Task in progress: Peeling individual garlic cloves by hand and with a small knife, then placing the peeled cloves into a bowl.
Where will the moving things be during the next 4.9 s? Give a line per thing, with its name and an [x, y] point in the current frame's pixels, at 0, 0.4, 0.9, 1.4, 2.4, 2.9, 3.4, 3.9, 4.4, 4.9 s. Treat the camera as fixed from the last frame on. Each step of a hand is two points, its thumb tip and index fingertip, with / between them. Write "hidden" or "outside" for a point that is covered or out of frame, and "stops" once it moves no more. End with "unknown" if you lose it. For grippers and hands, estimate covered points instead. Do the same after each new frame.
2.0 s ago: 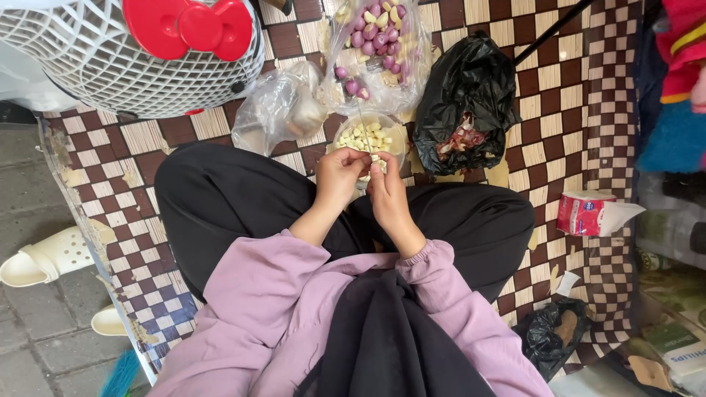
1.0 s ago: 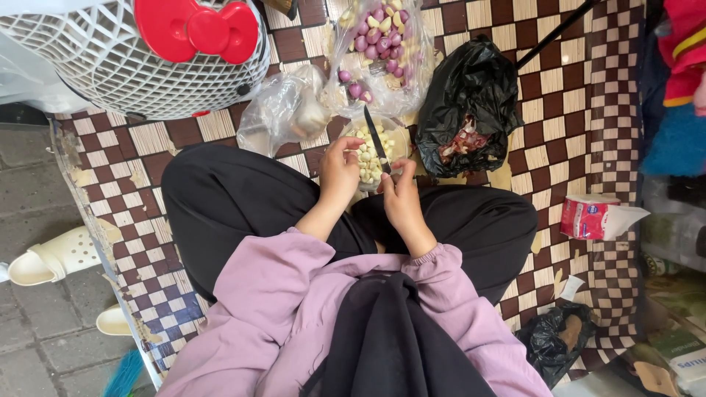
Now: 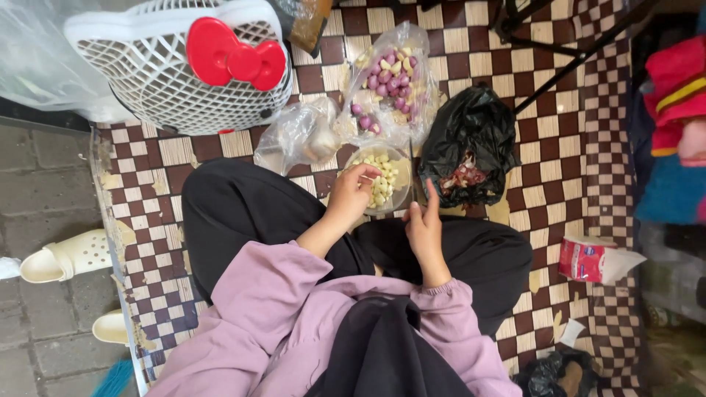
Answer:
small kitchen knife: [413, 174] [451, 167] [455, 168] [461, 165] [471, 161] [448, 161] [362, 184] [366, 177] [372, 188] [374, 192]
garlic clove: hidden hidden hidden hidden hidden [404, 130] [370, 198] stops
left hand: [365, 186]/[382, 174] [470, 264]/[461, 229] unknown
right hand: [417, 204]/[428, 181] [443, 199]/[462, 175] [449, 195]/[468, 173] [451, 194]/[473, 174] [464, 191]/[482, 173] [448, 193]/[456, 172] [379, 212]/[375, 192] [378, 212]/[377, 197] [379, 204]/[376, 198] [381, 207]/[378, 188]

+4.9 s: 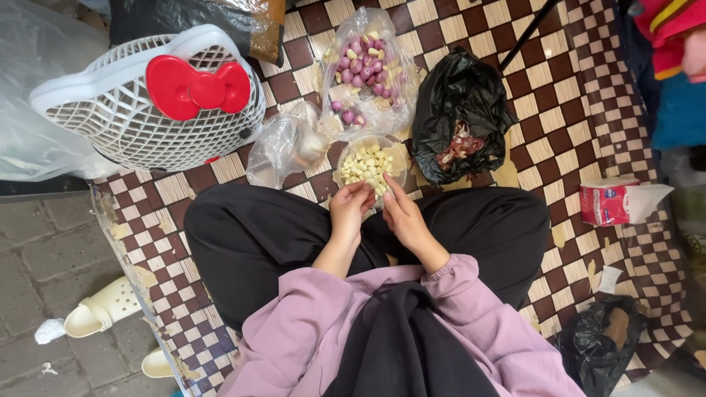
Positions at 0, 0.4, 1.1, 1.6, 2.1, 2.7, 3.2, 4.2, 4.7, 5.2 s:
small kitchen knife: [377, 182] [374, 181] [365, 174] [383, 179] [421, 168] [438, 154] [435, 156] [411, 191] [380, 193] [380, 189]
garlic clove: hidden hidden hidden hidden hidden hidden hidden [396, 184] [380, 203] [378, 198]
left hand: [368, 186]/[364, 182] [370, 188]/[368, 183] [372, 189]/[371, 185] [374, 189]/[368, 184] [376, 191]/[367, 171] [363, 69]/[369, 62] [364, 45]/[365, 51] [400, 192]/[391, 179] [382, 206]/[374, 198] [382, 204]/[373, 201]
right hand: [387, 196]/[381, 178] [384, 197]/[375, 180] [383, 193]/[381, 182] [391, 189]/[390, 176] [431, 182]/[431, 162] [449, 181]/[446, 163] [446, 178]/[441, 162] [428, 215]/[421, 182] [397, 223]/[387, 202] [392, 216]/[381, 200]

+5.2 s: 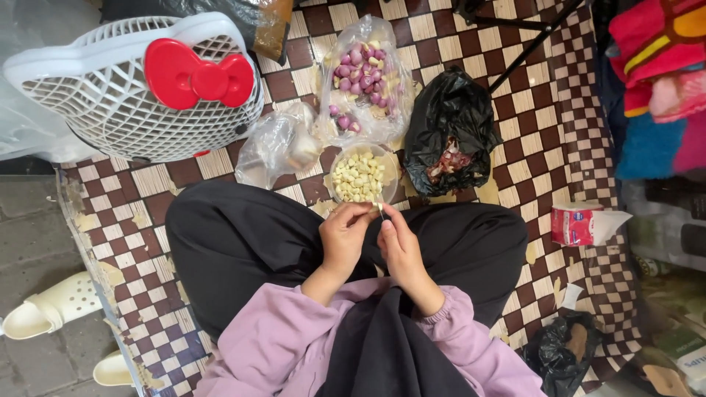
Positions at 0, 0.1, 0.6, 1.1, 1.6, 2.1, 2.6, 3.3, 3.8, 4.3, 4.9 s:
small kitchen knife: [377, 196] [376, 185] [380, 181] [369, 187] [376, 189] [382, 174] [390, 183] [420, 178] stops
left hand: [380, 211]/[372, 208] [380, 210]/[375, 207] [368, 203]/[362, 193] [369, 202]/[362, 196] [378, 201]/[373, 196] [384, 202]/[383, 200] [369, 196]/[361, 186] [352, 82]/[340, 60] [340, 71]/[338, 52] [335, 57]/[336, 45] [391, 148]/[383, 133]
right hand: [389, 224]/[378, 207] [390, 219]/[378, 205] [394, 205]/[389, 189] [387, 216]/[377, 198] [386, 215]/[377, 199] [392, 202]/[379, 195] [401, 201]/[401, 184] [431, 202]/[427, 186] [430, 201]/[426, 184] stops

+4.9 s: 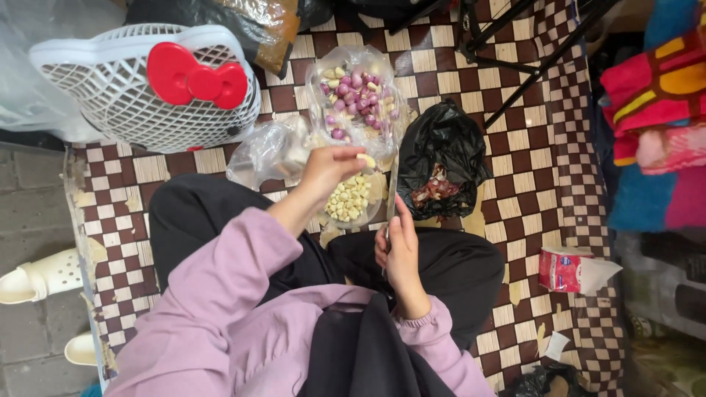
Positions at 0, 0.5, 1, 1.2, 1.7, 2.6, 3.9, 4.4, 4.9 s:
small kitchen knife: [393, 193] [352, 209] [351, 202] [354, 199] [361, 191] [351, 202] [380, 201] [386, 196] [387, 198]
garlic clove: [366, 160] [351, 208] [351, 207] [352, 207] [346, 205] [351, 207] hidden hidden hidden
left hand: [365, 161]/[362, 148] [351, 212]/[343, 201] [347, 213]/[341, 203] [348, 212]/[343, 201] [346, 210]/[340, 197] [350, 211]/[345, 203] [351, 192]/[348, 182] [343, 133]/[345, 133] [334, 140]/[339, 134]
right hand: [398, 218]/[396, 196] [357, 231]/[358, 208] [355, 221]/[353, 209] [356, 219]/[354, 209] [368, 210]/[364, 202] [355, 222]/[354, 207] [382, 220]/[385, 204] [390, 220]/[391, 204] [393, 219]/[392, 203]

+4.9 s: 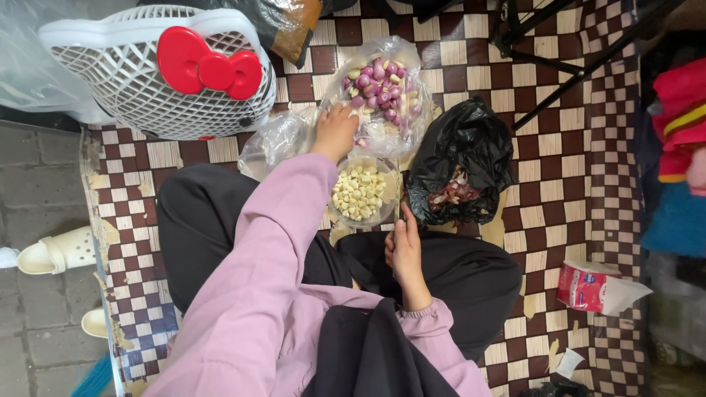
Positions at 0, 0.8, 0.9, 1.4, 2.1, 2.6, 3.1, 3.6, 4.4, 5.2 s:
small kitchen knife: [399, 198] [396, 197] [397, 196] [394, 199] [380, 214] [367, 214] [369, 194] [389, 200] [395, 201] [393, 196]
left hand: [349, 133]/[355, 127] [366, 112]/[366, 114] [364, 110]/[365, 114] [369, 114]/[369, 112] [370, 211]/[369, 204] [363, 218]/[362, 212] [359, 211]/[356, 204] [352, 164]/[358, 145] [357, 135]/[339, 134] [342, 92]/[340, 90]
right hand: [403, 221]/[404, 204] [400, 221]/[400, 205] [402, 221]/[402, 204] [399, 224]/[400, 207] [385, 235]/[385, 208] [371, 237]/[370, 215] [378, 223]/[381, 203] [393, 224]/[397, 206] [400, 222]/[399, 204] [399, 220]/[398, 203]

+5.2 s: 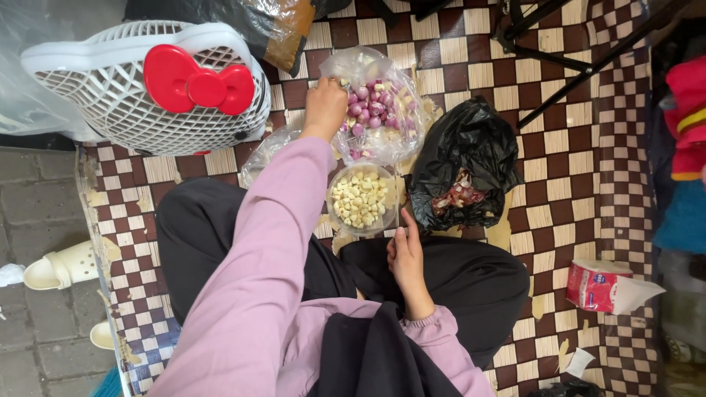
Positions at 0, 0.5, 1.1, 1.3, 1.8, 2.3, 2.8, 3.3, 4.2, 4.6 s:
small kitchen knife: [397, 203] [402, 205] [373, 216] [368, 216] [372, 214] [375, 202] [376, 205] [363, 201] [368, 199] [373, 196]
garlic clove: hidden [373, 138] [365, 218] [368, 221] [370, 227] [369, 232] [360, 214] [361, 215] [363, 227] [368, 226]
left hand: [342, 97]/[339, 95] [370, 130]/[365, 132] [367, 223]/[361, 211] [367, 230]/[362, 217] [365, 235]/[361, 229] [365, 234]/[368, 232] [362, 220]/[356, 206] [364, 220]/[360, 212] [364, 224]/[364, 223] [366, 226]/[369, 226]
right hand: [404, 228]/[402, 210] [407, 231]/[406, 210] [380, 240]/[379, 218] [376, 241]/[373, 221] [374, 237]/[372, 227] [383, 228]/[372, 223] [384, 229]/[386, 209] [376, 234]/[369, 217] [379, 227]/[368, 215] [382, 225]/[370, 216]

